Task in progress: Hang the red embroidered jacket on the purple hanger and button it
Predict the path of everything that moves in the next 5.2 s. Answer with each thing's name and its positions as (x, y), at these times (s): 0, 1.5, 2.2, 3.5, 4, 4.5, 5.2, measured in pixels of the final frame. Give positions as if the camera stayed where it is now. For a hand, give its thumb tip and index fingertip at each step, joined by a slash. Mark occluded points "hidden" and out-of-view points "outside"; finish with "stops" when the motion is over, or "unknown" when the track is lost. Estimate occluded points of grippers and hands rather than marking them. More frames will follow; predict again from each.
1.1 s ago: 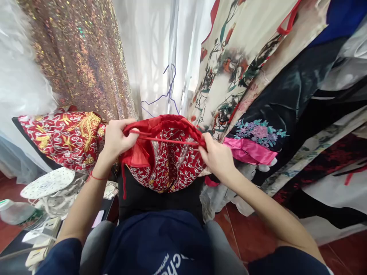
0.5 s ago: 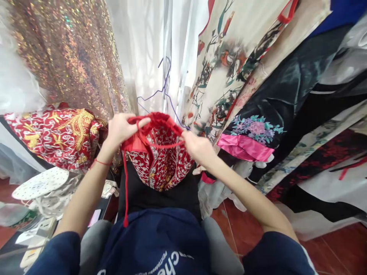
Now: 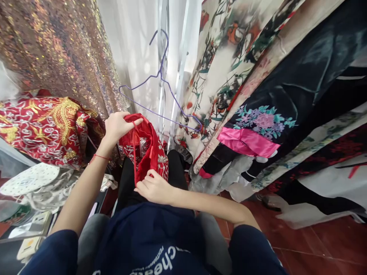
red embroidered drawstring skirt: (144, 153) (163, 149) (162, 151) (163, 145) (164, 144) (155, 137) (159, 130)
left hand: (141, 120)/(133, 121) (156, 119)/(152, 112) (149, 125)/(147, 127) (147, 127)/(145, 111) unknown
right hand: (132, 194)/(140, 187) (185, 149)/(187, 149) (202, 126)/(201, 129) (188, 112)/(192, 117) (182, 114)/(189, 117) (178, 116)/(185, 122) (189, 113)/(195, 119)

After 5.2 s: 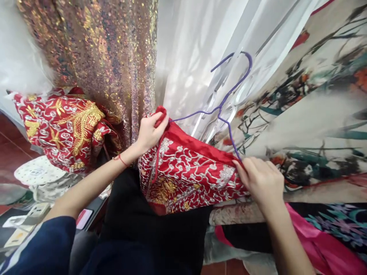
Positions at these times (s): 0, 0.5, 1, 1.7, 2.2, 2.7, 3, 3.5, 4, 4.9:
red embroidered drawstring skirt: (186, 174) (177, 166) (176, 162) (181, 162) (179, 161) (175, 161) (171, 162) (170, 162) (176, 160) (189, 157)
left hand: (167, 119)/(159, 130) (151, 123)/(154, 123) (158, 114)/(154, 121) (152, 113)/(153, 117) (156, 131)/(156, 128) (150, 127)/(153, 131) (152, 127)/(154, 131) (151, 127)/(154, 132) (151, 128)/(153, 133) (155, 129)/(159, 127)
right hand: (235, 163)/(241, 172) (209, 160)/(217, 153) (187, 151)/(184, 153) (181, 129)/(178, 135) (166, 135)/(168, 132) (168, 132)/(159, 130) (164, 131)/(158, 132) (164, 128)/(158, 132) (172, 100)/(171, 87) (157, 160)/(158, 162)

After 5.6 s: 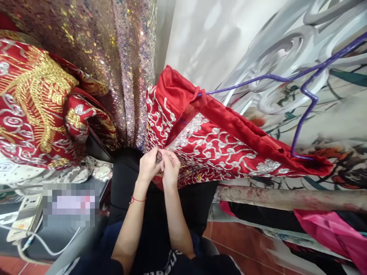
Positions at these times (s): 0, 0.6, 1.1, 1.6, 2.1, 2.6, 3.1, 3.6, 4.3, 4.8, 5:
red embroidered drawstring skirt: (211, 141) (210, 141) (210, 144) (213, 148) (214, 148) (214, 149) (216, 151) (216, 148) (217, 150) (235, 143) (225, 146)
left hand: (161, 158)/(160, 158) (161, 155)/(159, 160) (161, 155)/(158, 164) (159, 153)/(159, 159) (172, 133)/(170, 139) (172, 142)/(164, 148) (171, 148)/(159, 154) (178, 108)/(169, 109) (168, 76)/(153, 91) (151, 51)/(135, 70) (159, 62)/(151, 77)
right hand: (163, 149)/(162, 152) (161, 153)/(159, 157) (165, 145)/(162, 150) (170, 135)/(165, 137) (174, 134)/(170, 135) (176, 134)/(171, 137) (180, 126)/(177, 126) unknown

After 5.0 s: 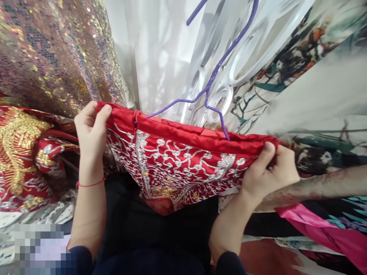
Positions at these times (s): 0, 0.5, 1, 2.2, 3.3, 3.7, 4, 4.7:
red embroidered drawstring skirt: (181, 160) (179, 164) (187, 165) (194, 163) (192, 162) stops
left hand: (110, 106)/(111, 115) (156, 117)/(151, 122) (125, 169)/(122, 168) (138, 177)/(141, 166) (136, 171)/(133, 172) (139, 177)/(138, 172) (135, 175)/(133, 175) (135, 184)/(133, 191)
right hand: (269, 146)/(259, 148) (262, 155)/(266, 143) (167, 182)/(155, 187) (142, 176)/(145, 168) (144, 184)/(146, 197) (143, 186)/(143, 195) (141, 186)/(138, 185) (138, 184)/(128, 174)

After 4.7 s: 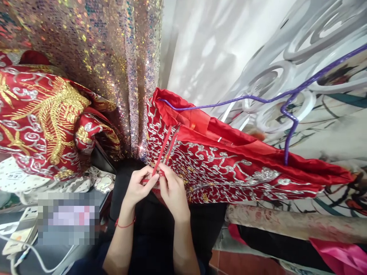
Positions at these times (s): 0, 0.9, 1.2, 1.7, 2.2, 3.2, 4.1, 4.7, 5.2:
red embroidered drawstring skirt: (221, 164) (219, 163) (220, 163) (219, 164) (219, 164) (213, 162) (224, 166) (222, 164) (222, 169)
left hand: (159, 175)/(155, 180) (164, 169)/(158, 173) (158, 172)/(159, 177) (163, 178)/(156, 174) (170, 177)/(168, 170) (139, 135)/(137, 135) (178, 136)/(178, 135) (157, 118)/(161, 117) (173, 138)/(171, 137)
right hand: (163, 175)/(154, 163) (163, 196)/(156, 183) (170, 165)/(170, 153) (168, 166)/(161, 177) (177, 169)/(171, 157) (253, 179)/(249, 172) (194, 140)/(185, 139) (214, 131)/(201, 135) (189, 154)/(180, 147)

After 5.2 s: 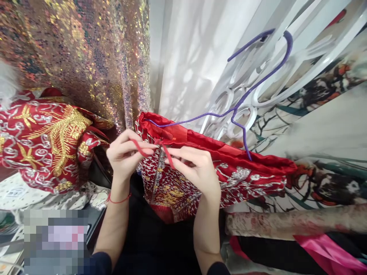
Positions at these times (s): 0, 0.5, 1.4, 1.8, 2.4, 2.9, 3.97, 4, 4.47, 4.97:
red embroidered drawstring skirt: (201, 172) (202, 173) (200, 174) (197, 170) (195, 170) (194, 176) (167, 192) stops
red jacket with gold embroidery: (52, 143) (52, 143) (52, 143) (52, 143) (52, 143) (52, 143) (62, 146) (63, 147) (46, 161) (94, 131)
left hand: (154, 146)/(154, 147) (169, 159)/(164, 156) (136, 119)/(135, 121) (137, 123)/(138, 118) (145, 117)/(144, 117) (147, 114)/(147, 124) (89, 185)/(98, 179) (87, 187)/(96, 181) (85, 196)/(90, 188) (58, 180)/(72, 174)
right hand: (168, 159)/(161, 154) (164, 150)/(156, 149) (192, 147)/(188, 148) (201, 164)/(194, 162) (270, 171)/(277, 167) (262, 168)/(259, 158) (73, 188)/(31, 192) (66, 189)/(24, 195) (32, 151)/(31, 148) (102, 98)/(98, 93)

